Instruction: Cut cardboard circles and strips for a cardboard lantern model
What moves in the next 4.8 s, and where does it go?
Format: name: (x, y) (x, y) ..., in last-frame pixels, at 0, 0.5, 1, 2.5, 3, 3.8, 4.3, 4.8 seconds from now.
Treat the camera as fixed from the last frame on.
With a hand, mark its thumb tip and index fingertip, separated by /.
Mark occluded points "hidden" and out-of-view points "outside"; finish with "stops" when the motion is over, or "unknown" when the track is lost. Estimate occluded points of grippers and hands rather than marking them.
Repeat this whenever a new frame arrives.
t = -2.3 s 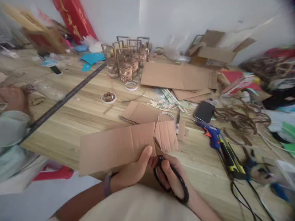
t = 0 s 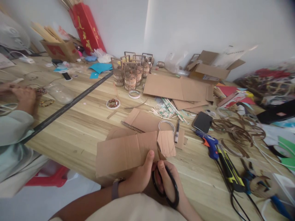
black-handled scissors: (164, 174) (164, 174) (162, 173) (166, 170) (164, 169) (180, 171) (170, 140) (176, 142)
long rectangular cardboard piece: (128, 153) (126, 154) (127, 154) (131, 153) (137, 132) (145, 104) stops
small cardboard piece with rounded outline: (166, 144) (164, 143) (163, 142) (168, 141) (166, 128) stops
cardboard square with traced circle: (118, 133) (118, 133) (118, 133) (118, 133) (118, 133) (118, 133) (127, 138) (125, 143)
left hand: (150, 149)/(157, 166) (150, 148)/(158, 172) (149, 147)/(160, 173) (147, 149)/(153, 164) unknown
right hand: (157, 159)/(152, 172) (157, 157)/(153, 172) (158, 157)/(151, 171) (163, 154)/(150, 169) (163, 150)/(158, 172) (168, 162)/(171, 164) (162, 136)/(172, 136) (166, 137)/(174, 132)

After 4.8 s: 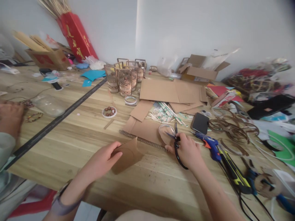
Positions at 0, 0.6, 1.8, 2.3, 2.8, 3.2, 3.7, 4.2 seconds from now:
black-handled scissors: (177, 146) (158, 146) (180, 156) (184, 157) (183, 167) (182, 169) (180, 170) (182, 176)
small cardboard piece with rounded outline: (167, 133) (167, 133) (158, 158) (157, 165) (154, 157) (153, 158) (153, 160) (155, 162)
cardboard square with traced circle: (127, 155) (133, 150) (140, 127) stops
left hand: (122, 150)/(123, 150) (130, 148)/(131, 148) (167, 155)/(162, 147) (166, 155)/(162, 154) (161, 144)/(153, 143) (159, 143)/(155, 147) (157, 144)/(153, 147) (160, 147)/(158, 150)
right hand: (167, 142)/(175, 136) (144, 140)/(150, 140) (166, 155)/(167, 151) (171, 152)/(168, 151) (172, 168)/(165, 153) (171, 171)/(164, 160) (171, 168)/(165, 172) (173, 175)/(167, 178)

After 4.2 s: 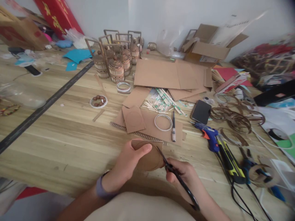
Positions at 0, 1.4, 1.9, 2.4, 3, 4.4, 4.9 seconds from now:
black-handled scissors: (177, 175) (179, 178) (179, 178) (180, 178) (181, 175) (174, 170) (177, 152)
small cardboard piece with rounded outline: (149, 155) (152, 162) (153, 163) (153, 164) (154, 165) (142, 145) (148, 154)
left hand: (154, 145)/(151, 147) (156, 153)/(151, 151) (157, 156)/(152, 157) (158, 156)/(154, 156) (159, 159)/(155, 160) (149, 143)/(151, 138) (155, 148)/(156, 141)
right hand: (166, 178)/(161, 174) (169, 183)/(170, 181) (169, 182)/(174, 183) (169, 180)/(168, 181) (171, 180)/(173, 178) (166, 176)/(159, 164) (161, 147)/(165, 142)

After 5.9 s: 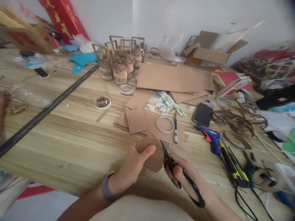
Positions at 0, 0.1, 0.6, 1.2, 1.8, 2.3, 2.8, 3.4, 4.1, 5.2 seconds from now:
black-handled scissors: (178, 172) (178, 171) (178, 171) (179, 173) (180, 173) (178, 174) (178, 172) (178, 172) (181, 176) (181, 178)
small cardboard piece with rounded outline: (151, 154) (151, 154) (152, 156) (153, 157) (153, 158) (152, 158) (152, 159) (152, 160) (153, 162) (154, 163)
left hand: (156, 145)/(154, 143) (156, 145)/(155, 144) (158, 147)/(156, 146) (158, 148)/(158, 145) (159, 149)/(159, 145) (158, 149)/(156, 145) (159, 150)/(158, 149) (160, 151)/(158, 148) (161, 154)/(161, 154) (162, 154)/(161, 151)
right hand: (176, 169)/(165, 173) (176, 166)/(166, 174) (178, 167)/(165, 172) (179, 168)/(168, 175) (177, 168)/(170, 176) (172, 170)/(168, 176) (175, 172)/(170, 176) (174, 170)/(165, 173) (174, 171)/(171, 177) (181, 177)/(167, 176)

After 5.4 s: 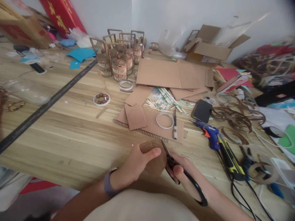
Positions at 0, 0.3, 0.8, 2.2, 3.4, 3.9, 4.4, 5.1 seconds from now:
black-handled scissors: (180, 171) (180, 171) (181, 172) (182, 173) (185, 173) (186, 174) (186, 175) (184, 173)
small cardboard piece with rounded outline: (153, 158) (153, 158) (154, 158) (155, 161) (156, 163) (156, 165) (156, 165) (156, 161)
left hand: (162, 149)/(161, 147) (162, 150)/(161, 146) (162, 150)/(162, 146) (164, 153)/(164, 149) (164, 154)/(163, 150) (165, 155)/(164, 153) (165, 157)/(165, 154) (163, 151)/(162, 149)
right hand: (178, 169)/(164, 170) (177, 169)/(167, 173) (177, 168)/(170, 175) (173, 168)/(174, 178) (177, 170)/(177, 176) (175, 172)/(178, 177) (177, 172)/(178, 180) (175, 170)/(176, 176)

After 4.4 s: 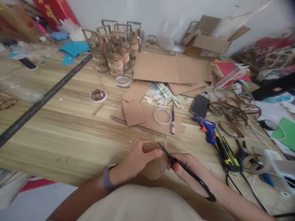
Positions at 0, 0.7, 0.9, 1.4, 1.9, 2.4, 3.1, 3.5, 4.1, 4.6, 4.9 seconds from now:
left hand: (163, 151)/(163, 149) (161, 146)/(160, 144) (160, 144)/(158, 144) (159, 147)/(156, 144) (161, 149)/(159, 150) (161, 147)/(160, 147) (160, 148)/(158, 147) (160, 149)/(159, 149) (161, 150)/(160, 148) (162, 151)/(161, 149) (163, 152)/(162, 150)
right hand: (175, 166)/(175, 173) (172, 164)/(174, 170) (169, 162)/(172, 169) (169, 164)/(173, 169) (171, 166)/(174, 172) (171, 163)/(172, 171) (169, 162)/(172, 168) (171, 163)/(172, 170) (170, 166)/(175, 173) (171, 166)/(175, 174) (172, 167)/(177, 174)

